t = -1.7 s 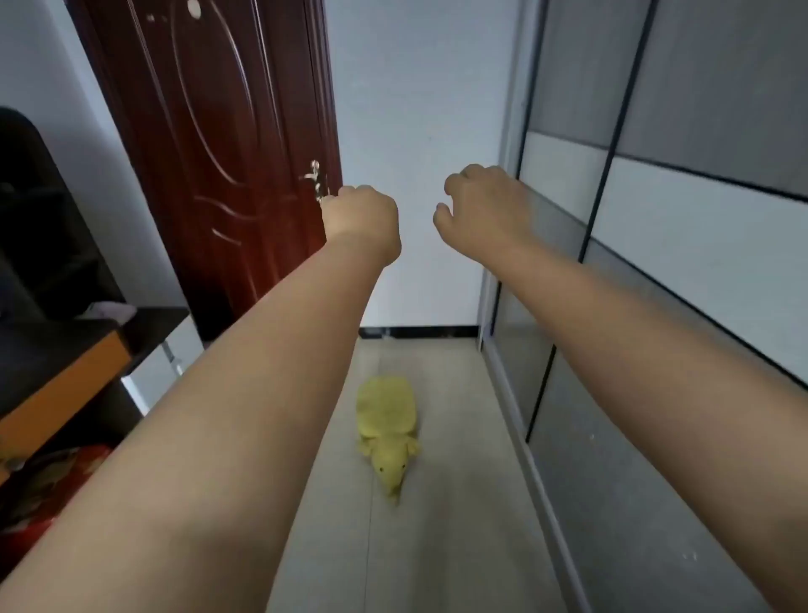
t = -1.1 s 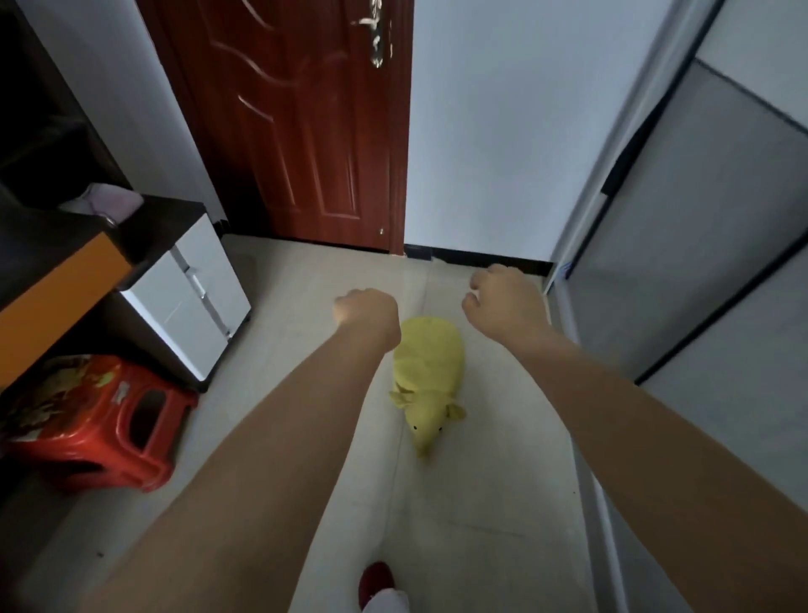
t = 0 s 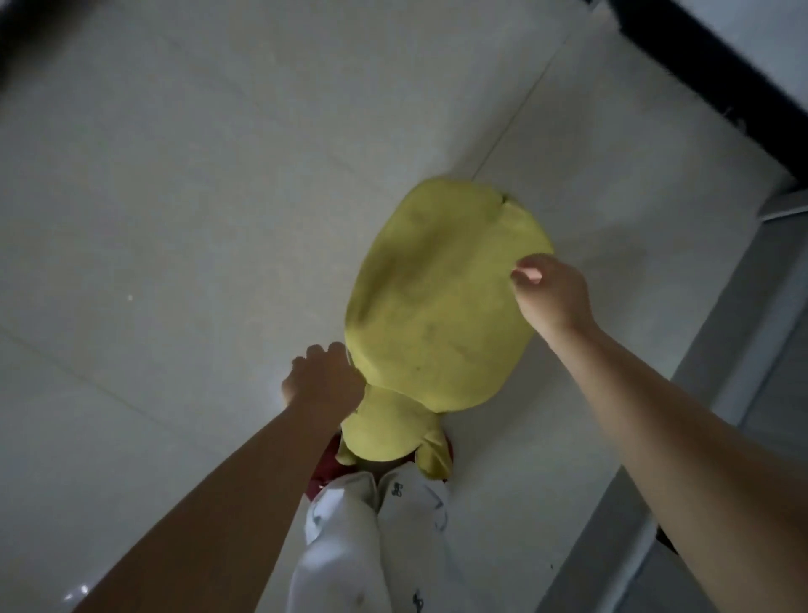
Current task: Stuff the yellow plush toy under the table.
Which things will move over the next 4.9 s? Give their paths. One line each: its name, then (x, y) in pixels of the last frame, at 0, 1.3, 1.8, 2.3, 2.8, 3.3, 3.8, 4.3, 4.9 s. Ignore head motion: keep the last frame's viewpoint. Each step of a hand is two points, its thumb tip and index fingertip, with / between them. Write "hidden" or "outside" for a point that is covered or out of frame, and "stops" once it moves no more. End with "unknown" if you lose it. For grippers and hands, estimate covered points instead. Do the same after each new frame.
yellow plush elephant: (436, 316) (412, 335) (57, 479) outside outside outside outside outside outside
left hand: (353, 361)/(335, 355) (304, 404)/(298, 446) outside unknown
right hand: (519, 269)/(517, 262) (521, 230)/(499, 245) (222, 238)/(202, 289) unknown

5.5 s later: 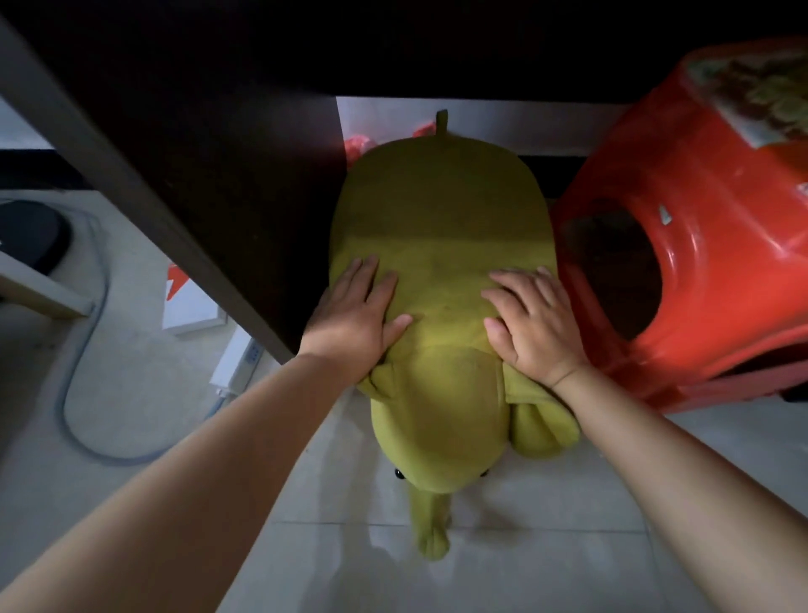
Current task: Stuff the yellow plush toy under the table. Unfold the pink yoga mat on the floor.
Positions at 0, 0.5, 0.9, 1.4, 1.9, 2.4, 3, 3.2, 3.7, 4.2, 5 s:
yellow plush elephant: (442, 293) (440, 291) (440, 261) (443, 249) (482, 140) (482, 140) hidden hidden hidden hidden hidden
left hand: (408, 307)/(392, 262) (408, 447)/(418, 314) (399, 384)/(420, 269) (398, 363)/(416, 269) (470, 291)/(495, 279) unknown
right hand: (484, 296)/(486, 286) (493, 368)/(493, 337) (483, 322)/(485, 305) (477, 327)/(484, 312) (760, 310)/(712, 286) unknown

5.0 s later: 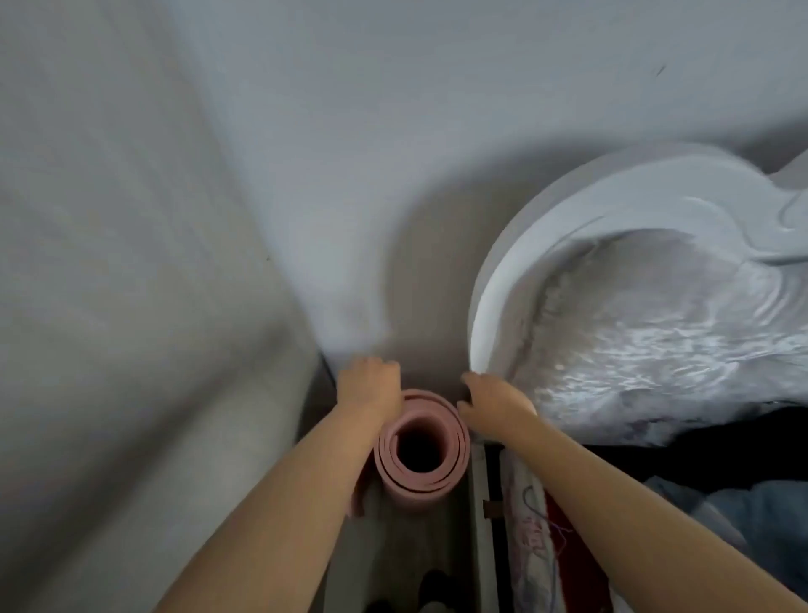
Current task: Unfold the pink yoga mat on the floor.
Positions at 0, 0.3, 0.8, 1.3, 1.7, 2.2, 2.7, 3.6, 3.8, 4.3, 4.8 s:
pink yoga mat: (419, 458) (423, 461) (425, 462) (430, 436) (410, 466) outside hidden hidden hidden hidden hidden
left hand: (396, 385)/(389, 368) (406, 438)/(376, 394) (396, 441)/(377, 393) (399, 435)/(381, 371) (349, 506)/(315, 430) unknown
right hand: (460, 397)/(464, 377) (434, 443)/(464, 402) (447, 447)/(456, 412) (466, 436)/(468, 393) (480, 504)/(465, 435) unknown

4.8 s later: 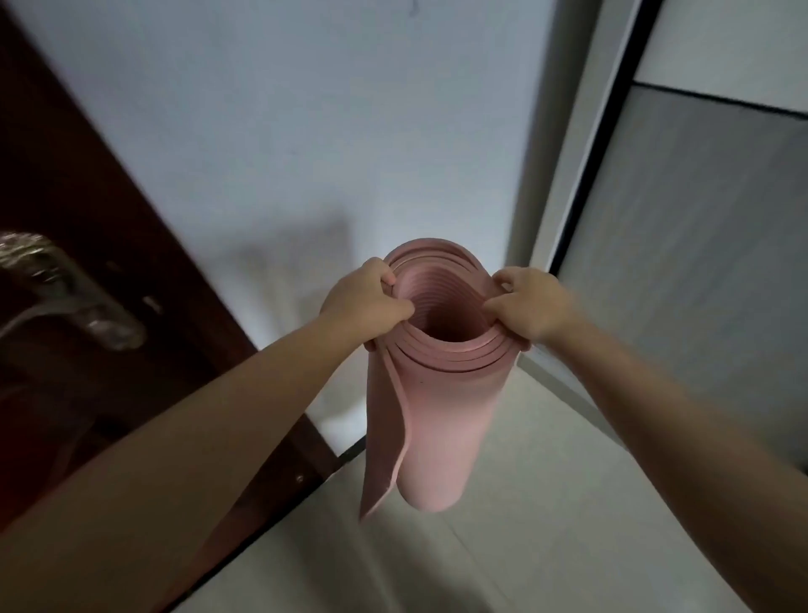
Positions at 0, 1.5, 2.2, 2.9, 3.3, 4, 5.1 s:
pink yoga mat: (437, 386) (475, 468) (469, 477) (463, 479) (465, 474) (461, 478) (476, 490)
left hand: (403, 303)/(397, 280) (507, 415)/(510, 410) (452, 448)/(446, 433) (440, 447)/(436, 446) (434, 448)/(432, 451) (428, 447)/(422, 451) (439, 471)/(450, 444)
right hand: (489, 308)/(482, 303) (553, 438)/(540, 435) (485, 456)/(516, 463) (483, 459)/(502, 475) (486, 451)/(505, 464) (476, 453)/(506, 464) (478, 481)/(498, 464)

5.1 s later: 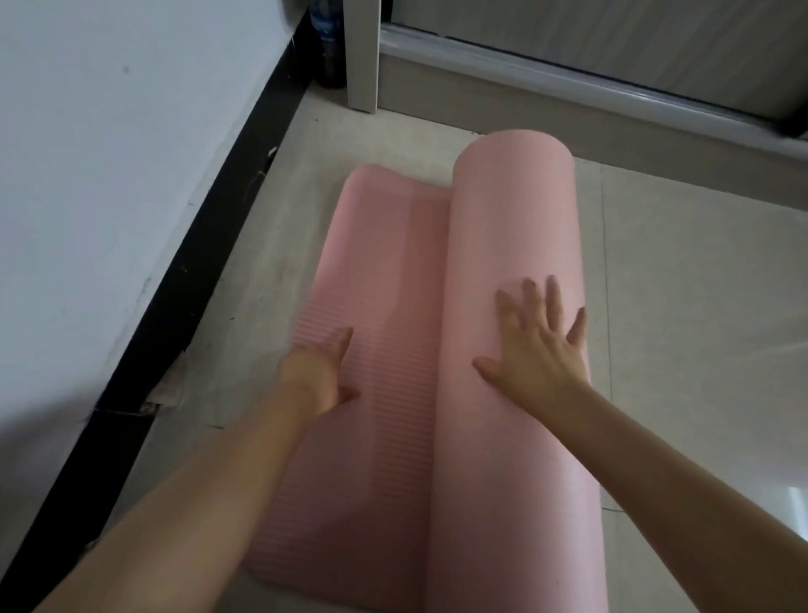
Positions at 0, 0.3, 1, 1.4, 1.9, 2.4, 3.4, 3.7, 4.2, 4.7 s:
pink yoga mat: (467, 373) (487, 384) (521, 406) (556, 394) (588, 379) (614, 380) (599, 382) (597, 388) (632, 404) (697, 430)
left hand: (358, 387)/(347, 318) (360, 386)/(351, 330) (433, 393)/(425, 368) (506, 418)/(508, 387) (545, 439)/(523, 393) (601, 424)/(564, 403) (597, 444)/(583, 367) (588, 426)/(577, 377) (638, 432)/(628, 405) (674, 464)/(661, 411)
right hand: (473, 352)/(494, 286) (548, 376)/(499, 313) (619, 410)/(575, 404) (629, 388)/(633, 352) (696, 397)/(655, 393) (753, 424)/(741, 394) (739, 402)/(722, 356) (787, 402)/(741, 357) (790, 429)/(799, 364) outside

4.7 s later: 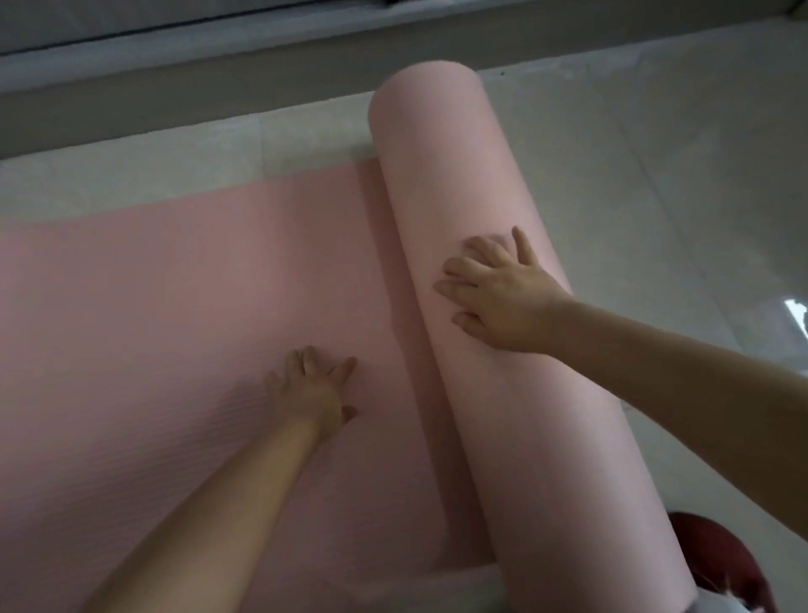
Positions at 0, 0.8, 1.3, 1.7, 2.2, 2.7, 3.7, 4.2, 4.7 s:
pink yoga mat: (322, 373) (389, 322) (410, 309) (403, 312) (433, 300) (442, 320) (517, 319) (566, 291) (577, 270)
left hand: (355, 407)/(350, 353) (454, 370)/(450, 332) (456, 350)/(442, 315) (483, 357)/(440, 307) (483, 344)/(468, 287) (528, 340)/(470, 285) (547, 319)/(543, 290) (617, 320)/(576, 289) (618, 318)/(587, 276)
right hand: (452, 318)/(446, 299) (506, 263)/(478, 254) (514, 266)/(491, 232) (523, 266)/(495, 245) (579, 260)/(571, 226) (620, 306)/(596, 292) (707, 238)/(669, 216) (713, 208)/(707, 195) (728, 207)/(686, 222)

